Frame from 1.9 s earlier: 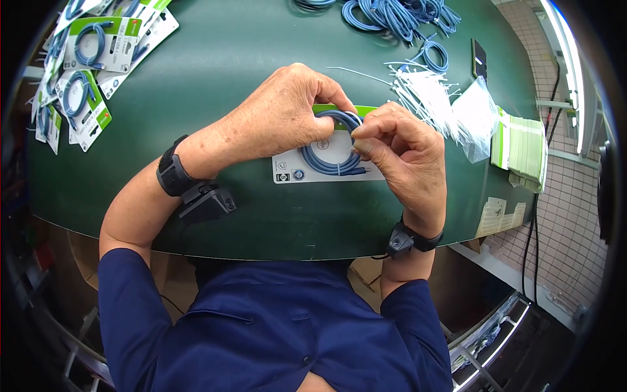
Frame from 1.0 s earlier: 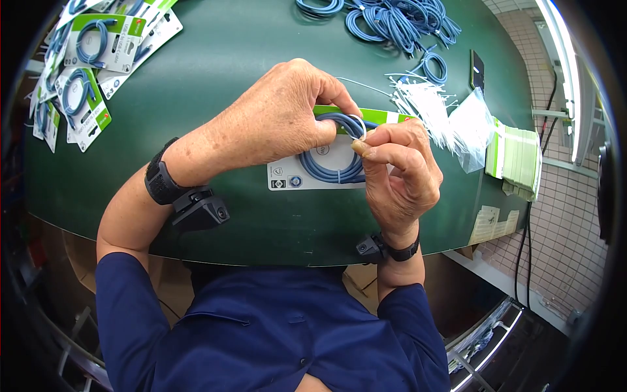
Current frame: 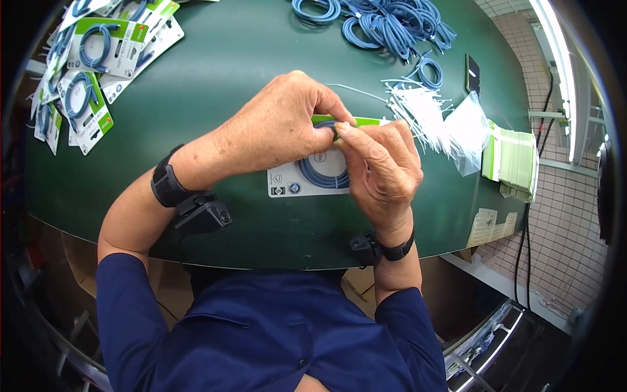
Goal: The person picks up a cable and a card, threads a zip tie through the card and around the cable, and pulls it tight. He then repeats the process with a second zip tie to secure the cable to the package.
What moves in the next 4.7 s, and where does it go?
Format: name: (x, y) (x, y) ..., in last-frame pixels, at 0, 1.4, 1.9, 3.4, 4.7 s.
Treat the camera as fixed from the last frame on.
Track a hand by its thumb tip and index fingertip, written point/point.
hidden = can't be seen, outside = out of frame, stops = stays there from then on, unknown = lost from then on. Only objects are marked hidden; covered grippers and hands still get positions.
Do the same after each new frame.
green and white packaging card: (331, 159) (358, 159) (357, 167) (368, 171) (361, 107)
coiled blue cable: (327, 157) (342, 159) (341, 167) (347, 170) (353, 126)
left hand: (328, 133)/(342, 123) (327, 128)/(361, 119) (325, 138)/(360, 129) (334, 166)/(355, 153) (360, 114)/(375, 84)
right hand: (344, 138)/(342, 125) (393, 136)/(365, 116) (369, 158)/(354, 126) (351, 124)/(345, 130) (377, 110)/(366, 95)

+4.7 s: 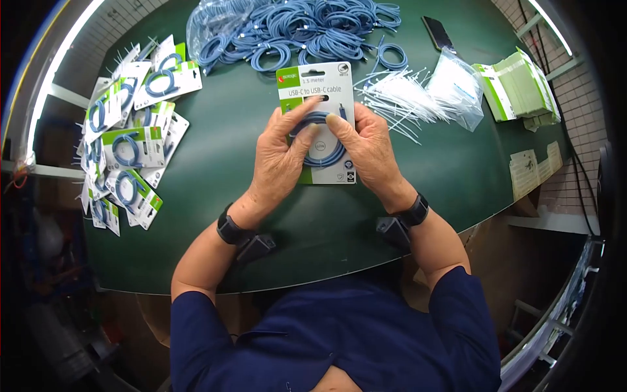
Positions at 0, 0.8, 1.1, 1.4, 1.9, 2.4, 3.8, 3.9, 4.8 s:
green and white packaging card: (317, 122) (315, 133) (316, 135) (330, 119) (335, 108) (336, 103) (305, 128) (304, 129) (306, 123)
coiled blue cable: (319, 139) (316, 146) (315, 147) (326, 133) (334, 120) (336, 113) (307, 132) (306, 132) (299, 136)
white zip tie: hidden hidden hidden (304, 124) (311, 114) (313, 107) hidden hidden hidden
left hand: (318, 128)/(317, 100) (311, 128)/(318, 115) (311, 132)/(318, 118) (318, 131)/(317, 108) (322, 150)/(328, 134) (326, 145)/(326, 119) (298, 127)/(291, 102) (297, 126)/(292, 106) (302, 128)/(295, 119)
right hand: (328, 118)/(321, 111) (325, 117)/(316, 111) (323, 121)/(317, 117) (338, 108)/(333, 100) (337, 117)/(336, 94) (344, 114)/(342, 87) (329, 132)/(331, 113) (328, 132)/(330, 113) (313, 147)/(309, 113)

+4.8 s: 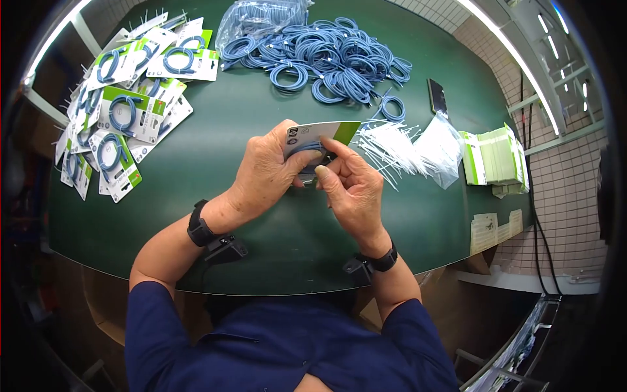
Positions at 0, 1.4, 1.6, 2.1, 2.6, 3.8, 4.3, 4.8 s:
green and white packaging card: (318, 147) (285, 99) (274, 88) (290, 128) (302, 127) (307, 136) stops
coiled blue cable: (309, 157) (288, 103) (280, 95) hidden hidden hidden hidden hidden
white zip tie: hidden hidden hidden (299, 105) (318, 93) (331, 109) (336, 111) (336, 112)
white zip tie: hidden (331, 140) (323, 148) (353, 131) (358, 143) (366, 148) (376, 184) (359, 180)
left hand: (314, 151)/(309, 141) (265, 92)/(274, 86) (252, 81)/(266, 78) (296, 128)/(291, 108) (294, 140)/(298, 125) (307, 157)/(306, 146) (312, 165)/(304, 153) (313, 168)/(305, 154)
right hand: (319, 170)/(323, 139) (333, 150)/(336, 140) (327, 153)/(335, 150) (351, 134)/(351, 134) (363, 138)/(358, 128) (367, 144)/(365, 138) (344, 174)/(360, 167) (337, 170)/(347, 167)

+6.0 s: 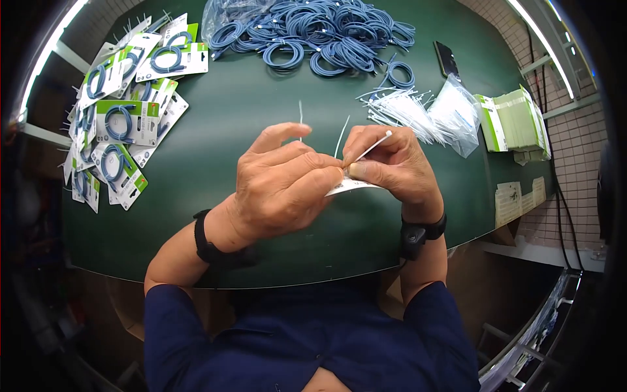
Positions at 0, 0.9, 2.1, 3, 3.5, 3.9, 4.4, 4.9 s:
green and white packaging card: (348, 185) (313, 157) hidden (324, 163) (321, 160) stops
coiled blue cable: hidden (310, 158) hidden (327, 161) (323, 158) stops
white zip tie: (370, 149) (319, 143) (319, 158) (351, 117) (332, 149) (327, 152) (334, 152) (332, 150)
left hand: (331, 179)/(331, 177) (305, 119)/(306, 119) unknown
right hand: (348, 171)/(350, 167) (322, 147)/(317, 141) (312, 183)/(327, 189) (344, 130)/(349, 121) (343, 141)/(337, 137) (333, 151)/(331, 150) (337, 140)/(339, 136) (337, 138)/(334, 134)

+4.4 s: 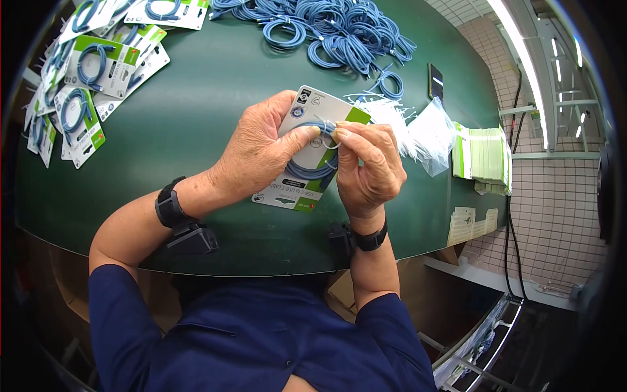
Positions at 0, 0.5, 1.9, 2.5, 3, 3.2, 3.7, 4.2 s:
green and white packaging card: (310, 150) (302, 152) (330, 173) (308, 166) (324, 143) (340, 142) (318, 138) (324, 139)
coiled blue cable: (312, 150) (307, 151) (328, 176) (308, 169) (328, 135) (344, 131) (319, 130) (327, 128)
white zip tie: (329, 145) (325, 143) (329, 159) (322, 145) (340, 105) (357, 102) (329, 102) (335, 102)
left hand: (315, 128)/(318, 117) (312, 130)/(316, 116) (329, 168)/(334, 140) (322, 144)/(314, 124) (333, 130)/(323, 78) (326, 171)/(336, 135) (320, 162)/(310, 149) (319, 165)/(320, 152)
right hand: (334, 134)/(340, 131) (332, 132)/(332, 127) (343, 125)/(344, 129) (364, 110)/(358, 106) (348, 126)/(331, 112) (374, 123)/(350, 110) (350, 117)/(329, 110) (354, 117)/(331, 107)

